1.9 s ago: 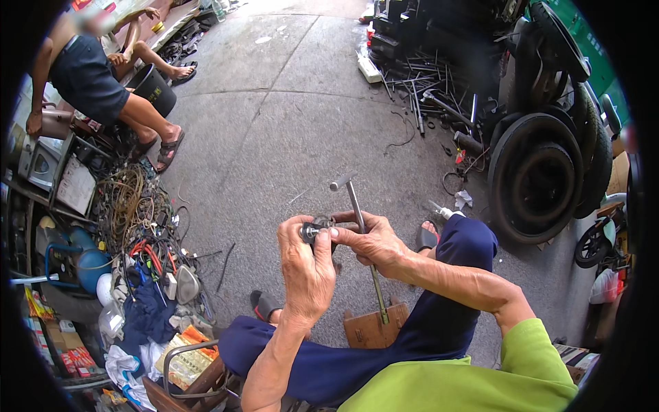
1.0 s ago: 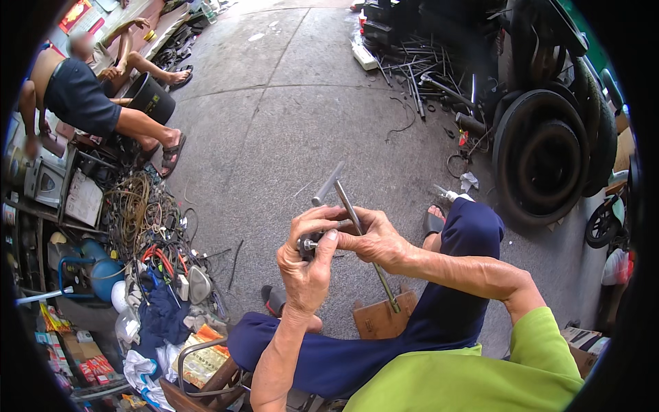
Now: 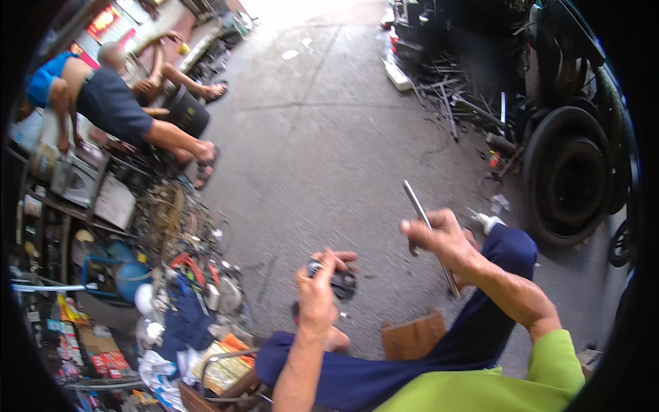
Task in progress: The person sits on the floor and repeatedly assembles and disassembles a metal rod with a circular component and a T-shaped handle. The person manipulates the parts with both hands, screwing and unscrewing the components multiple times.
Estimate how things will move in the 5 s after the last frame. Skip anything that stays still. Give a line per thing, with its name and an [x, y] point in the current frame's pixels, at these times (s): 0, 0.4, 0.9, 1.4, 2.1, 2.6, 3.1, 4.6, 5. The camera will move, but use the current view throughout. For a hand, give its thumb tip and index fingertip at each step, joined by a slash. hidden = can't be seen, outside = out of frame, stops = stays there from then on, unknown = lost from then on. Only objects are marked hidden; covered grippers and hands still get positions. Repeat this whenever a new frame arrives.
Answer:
T-handle socket wrench: [437, 252] [409, 290] [413, 285] [411, 284] [400, 295] [394, 235] [383, 228] [379, 258] [374, 265]
round black horn with bracket: [338, 281] [345, 277] [357, 269] [348, 266] [341, 263] [302, 266] [298, 273] [267, 286] [268, 293]
small silver combination spanner: [336, 303] [339, 294] [351, 287] [349, 280] [344, 278] [309, 287] hidden hidden hidden
left hand: [327, 251]/[342, 268] [313, 247]/[340, 263] [324, 250]/[355, 259] [315, 248]/[344, 250] [310, 242]/[340, 244] [282, 245]/[300, 241] [310, 253]/[305, 238] [273, 262]/[272, 250] [276, 269]/[275, 263]
right hand: [401, 227]/[412, 245] [363, 303]/[382, 290] [369, 286]/[384, 276] [370, 278]/[387, 277] [364, 287]/[374, 289] [404, 238]/[406, 242] [421, 226]/[410, 229] [481, 228]/[469, 234] [460, 228]/[445, 237]

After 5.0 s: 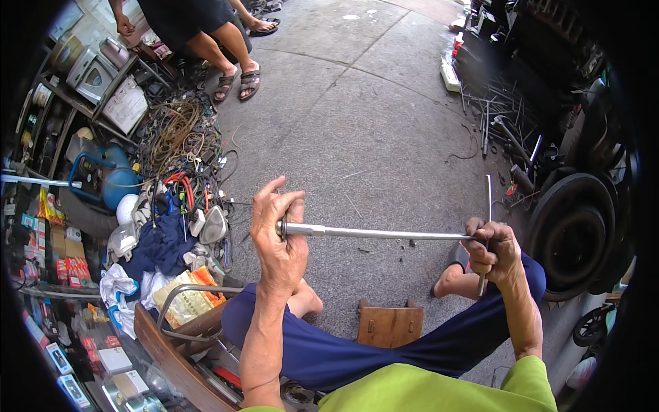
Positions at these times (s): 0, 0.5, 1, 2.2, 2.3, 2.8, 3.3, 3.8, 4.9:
T-handle socket wrench: [393, 235] [401, 238] [410, 238] [406, 248] [404, 252] [424, 252] [428, 242] [425, 246] [421, 250]
round black horn with bracket: [283, 229] [294, 237] [310, 241] [309, 263] [310, 267] [335, 299] [335, 287] [340, 291] [340, 281]
left hand: [301, 204]/[302, 197] [320, 215]/[307, 223] [326, 220]/[317, 226] [323, 254]/[320, 270] [325, 254]/[321, 270] [341, 276]/[341, 287] [348, 263]/[348, 276] [348, 270]/[352, 277] [345, 267]/[348, 268]
right hand: [485, 228]/[470, 231] [490, 225]/[481, 233] [488, 220]/[481, 225] [459, 232]/[465, 243] [460, 233]/[467, 245] [460, 232]/[482, 234] [480, 201]/[479, 224] [471, 211]/[479, 224] [460, 231]/[471, 234]

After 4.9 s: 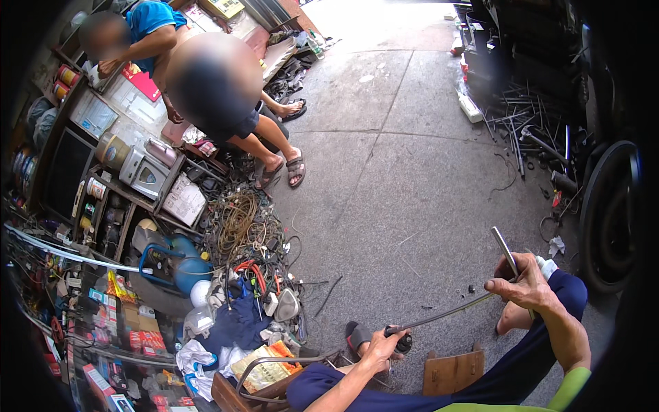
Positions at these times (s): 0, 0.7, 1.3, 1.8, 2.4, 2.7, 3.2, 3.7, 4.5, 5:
T-handle socket wrench: [456, 309] [447, 308] [447, 313] [446, 303] [464, 278] [466, 281] [438, 322] [441, 309] [445, 305] [440, 309]
round black horn with bracket: [402, 341] [383, 328] [381, 326] [373, 318] [392, 309] [395, 317] [359, 315] [363, 311] [365, 310] [354, 306]
left hand: [404, 328]/[408, 328] [389, 322]/[394, 313] [389, 324]/[392, 314] [383, 312]/[386, 304] [396, 301]/[398, 297] [397, 304]/[400, 303] [360, 311]/[362, 313] [371, 306]/[372, 302] [368, 305]/[369, 304] [360, 302]/[359, 300]
right hand: [488, 286]/[503, 282] [488, 289]/[496, 290] [506, 287]/[498, 304] [508, 258]/[499, 287] [552, 225]/[523, 217] [559, 244]/[515, 252] [491, 364]/[472, 321] [482, 315]/[483, 305] [480, 313]/[485, 304] [475, 318]/[481, 307]

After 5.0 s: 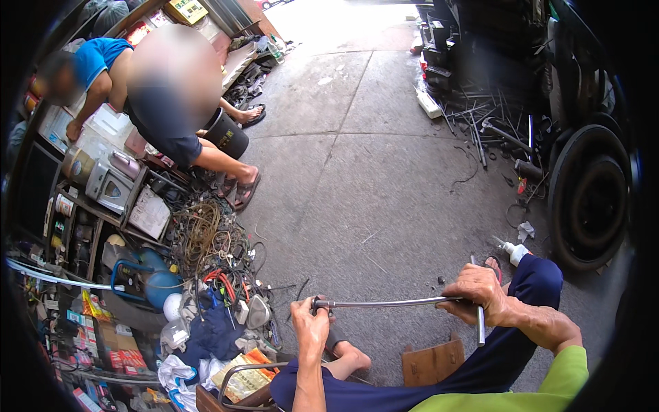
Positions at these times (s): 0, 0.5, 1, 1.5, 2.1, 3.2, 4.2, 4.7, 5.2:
T-handle socket wrench: [404, 303] [399, 300] [400, 302] [399, 303] [402, 299] [415, 276] [409, 305] [399, 296] [403, 306]
round black horn with bracket: [319, 307] [313, 302] [314, 303] [320, 304] [319, 299] [322, 294] [373, 312] [378, 293] [372, 316]
small silver combination spanner: hidden hidden hidden hidden hidden hidden [346, 338] [334, 326] [338, 335]
left hand: [325, 303]/[323, 301] [316, 297]/[310, 294] [317, 299]/[309, 301] [320, 296]/[312, 302] [321, 290]/[313, 296] [325, 294]/[315, 293] [355, 316]/[356, 294] [335, 307]/[335, 296] [346, 307]/[347, 296]
right hand: [442, 309]/[446, 298] [440, 307]/[445, 296] [440, 308]/[444, 298] [441, 311]/[445, 300] [444, 306]/[448, 297] [424, 273]/[418, 274] [374, 301]/[379, 291] [388, 274]/[386, 289] [374, 304]/[377, 291]

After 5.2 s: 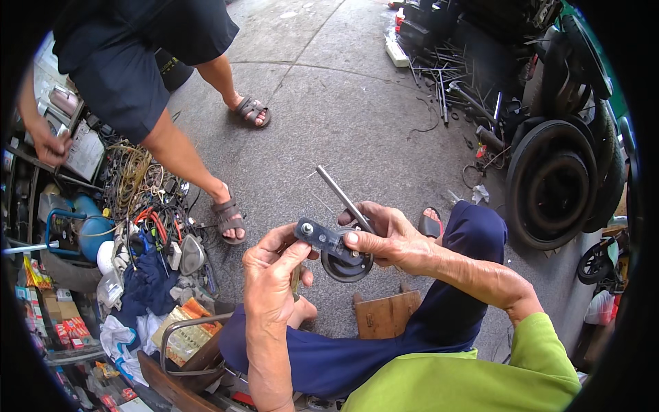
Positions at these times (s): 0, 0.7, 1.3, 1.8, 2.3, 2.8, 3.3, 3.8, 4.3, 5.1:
T-handle socket wrench: [379, 241] [396, 246] [401, 240] [402, 248] [387, 219] [415, 216] [410, 210] [387, 204] [343, 193] [295, 229]
round black horn with bracket: [340, 253] [344, 248] [353, 244] [356, 251] [317, 198] [377, 241] [330, 239] [254, 218] [172, 239] [174, 245]
small silver combination spanner: [295, 278] hidden hidden hidden [313, 229] [367, 268] [326, 269] hidden hidden hidden
left hand: [306, 240]/[306, 226] [330, 249]/[328, 227] [351, 255]/[353, 230] [352, 239]/[371, 245] [280, 173]/[316, 175] [340, 220]/[375, 222] [309, 218]/[333, 225] [258, 195]/[275, 196] [176, 221]/[180, 215] [180, 222]/[183, 220]
right hand: [347, 236]/[341, 222] [352, 247]/[354, 218] [361, 247]/[360, 212] [360, 247]/[357, 215] [367, 234]/[384, 228] [395, 220]/[399, 221] [399, 221]/[407, 225] [389, 222]/[403, 231] [437, 177]/[419, 215] [411, 185]/[437, 228]

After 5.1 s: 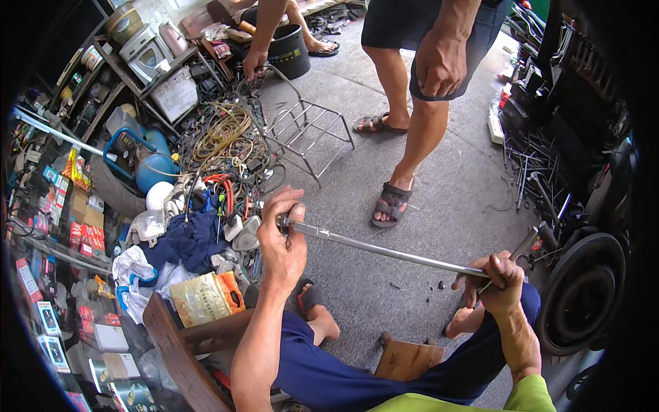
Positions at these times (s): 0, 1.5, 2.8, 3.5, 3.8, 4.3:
T-handle socket wrench: [395, 254] [410, 265] [425, 264] [443, 266] [433, 259] [449, 236]
round black horn with bracket: [284, 224] [315, 236] [330, 232] [341, 243] [331, 236] [350, 233]
left hand: [303, 207]/[302, 206] [336, 219]/[335, 218] [351, 218]/[342, 232] [352, 245]/[345, 257] [344, 235]/[337, 245] [367, 230]/[362, 237]
right hand: [499, 252]/[499, 292] [495, 259]/[510, 288] [489, 266]/[501, 291] [486, 282]/[487, 270] [490, 257]/[497, 266] [545, 230]/[521, 221]

